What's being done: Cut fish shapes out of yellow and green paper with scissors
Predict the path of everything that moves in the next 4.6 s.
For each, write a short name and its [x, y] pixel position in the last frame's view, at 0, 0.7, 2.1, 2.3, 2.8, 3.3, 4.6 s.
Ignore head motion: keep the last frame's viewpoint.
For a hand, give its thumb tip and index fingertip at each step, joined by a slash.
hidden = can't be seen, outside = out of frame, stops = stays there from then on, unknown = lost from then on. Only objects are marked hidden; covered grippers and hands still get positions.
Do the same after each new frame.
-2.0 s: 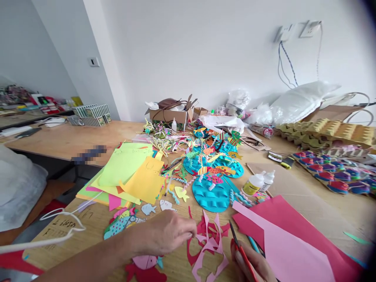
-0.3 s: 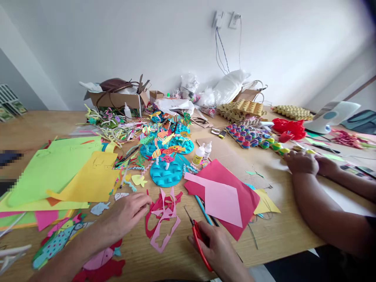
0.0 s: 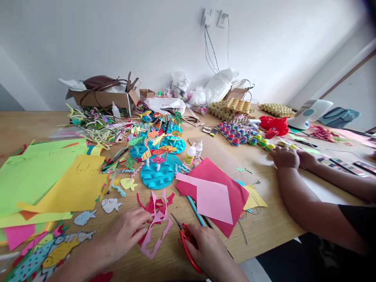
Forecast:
red-handled scissors: [184, 237] [175, 235] [108, 222] [108, 221] [126, 226] [132, 223] [137, 215]
pink and red paper scraps with cut-out holes: [157, 219] [156, 218] [152, 217] [157, 215] [165, 216] [172, 214] [177, 221]
left hand: [144, 225]/[152, 226] [153, 235]/[159, 226] [111, 216]/[114, 208] [111, 216]/[114, 209] [136, 221]/[134, 214] [134, 217]/[134, 210] [193, 212]/[191, 199]
right hand: [186, 236]/[188, 245] [178, 246]/[179, 243] [141, 252]/[137, 221] [155, 229]/[149, 217] [175, 220]/[169, 208] [194, 214]/[189, 208] [231, 205]/[244, 194]

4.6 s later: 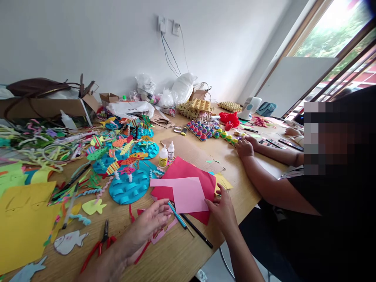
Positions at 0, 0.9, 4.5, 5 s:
pink and red paper scraps with cut-out holes: [154, 231] [154, 231] [185, 184] [193, 183]
pink and red paper sheets: [187, 190] [200, 177] hidden hidden
left hand: [170, 216]/[169, 202] [168, 194]/[173, 197] unknown
right hand: [206, 197]/[215, 183] [218, 185]/[218, 180] [186, 188]/[184, 179] [186, 202]/[162, 207]

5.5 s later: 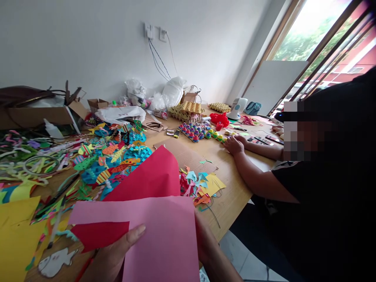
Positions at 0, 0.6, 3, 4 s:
red-handled scissors: [89, 262] [89, 262] outside [89, 273]
pink and red paper sheets: [150, 219] [178, 218] [181, 202] [181, 202]
yellow paper with fish drawings: [18, 235] [18, 235] [18, 235] [13, 242]
right hand: [189, 198]/[171, 201] [201, 203]/[216, 186] outside [116, 267]/[102, 266]

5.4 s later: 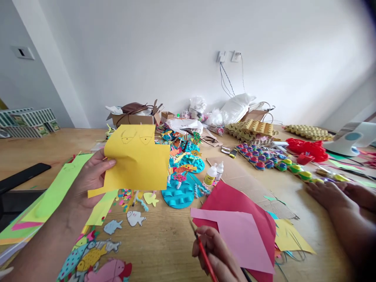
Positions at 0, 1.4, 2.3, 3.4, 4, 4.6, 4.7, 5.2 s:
red-handled scissors: [201, 247] [249, 227] [268, 245] hidden [229, 231] [228, 229] [226, 228] [225, 216]
yellow paper with fish drawings: [136, 161] [199, 208] [188, 187] [169, 192] [196, 205] [197, 208] [196, 206] [195, 206]
left hand: [119, 159]/[117, 148] [156, 199]/[173, 196] [165, 192]/[167, 180] [165, 192]/[167, 182] [191, 217]/[196, 211] [189, 208]/[189, 198] [189, 208]/[188, 200] [188, 208]/[182, 198]
right hand: [205, 253]/[196, 244] [233, 217]/[237, 204] [250, 223]/[264, 226] unknown

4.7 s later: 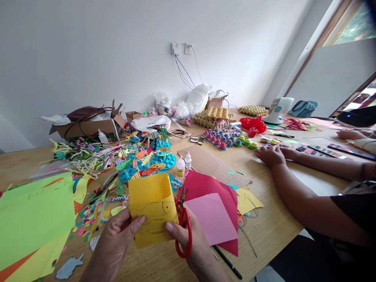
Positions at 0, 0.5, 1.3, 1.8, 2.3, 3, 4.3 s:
red-handled scissors: [183, 222] [184, 210] [179, 210] [180, 207] [180, 201] [170, 213] [158, 253]
yellow paper with fish drawings: [153, 211] [152, 211] [142, 211] [142, 213] [142, 220] [134, 207] [118, 199]
left hand: [148, 215]/[149, 205] [147, 216]/[144, 204] [136, 212]/[129, 209] [136, 214]/[129, 210] [138, 220]/[129, 221] [129, 209]/[121, 206] [113, 197]/[107, 193]
right hand: [168, 225]/[163, 204] [167, 207]/[174, 204] [162, 210]/[170, 206] [163, 208]/[171, 203] [164, 203]/[171, 198] [153, 215]/[164, 211] [156, 244]/[140, 276]

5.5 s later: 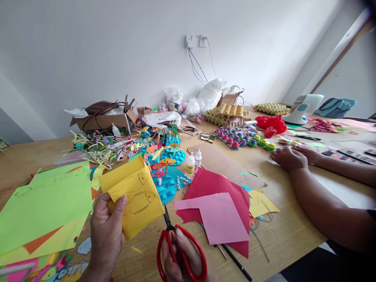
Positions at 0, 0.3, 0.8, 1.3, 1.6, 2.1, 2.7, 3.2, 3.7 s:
red-handled scissors: [175, 240] [174, 241] [175, 240] [175, 240] [176, 240] [178, 239] [180, 239] [183, 237] [184, 239]
yellow paper with fish drawings: [133, 196] [132, 197] [137, 203] [138, 203] [141, 206] [143, 207] [143, 208] [145, 211] [149, 215]
left hand: [127, 194]/[120, 190] [126, 194]/[120, 191] [132, 197]/[126, 192] [134, 198]/[127, 192] [137, 201]/[129, 196] [140, 202]/[132, 194] [140, 204]/[132, 195] [139, 211]/[136, 203] [142, 214]/[139, 205]
right hand: [178, 226]/[159, 256] [175, 229]/[163, 262] [177, 226]/[160, 259] [174, 228]/[164, 259] [176, 226]/[159, 261] [178, 224]/[165, 257] [180, 225]/[165, 258] [183, 224]/[165, 255] [183, 224]/[168, 259]

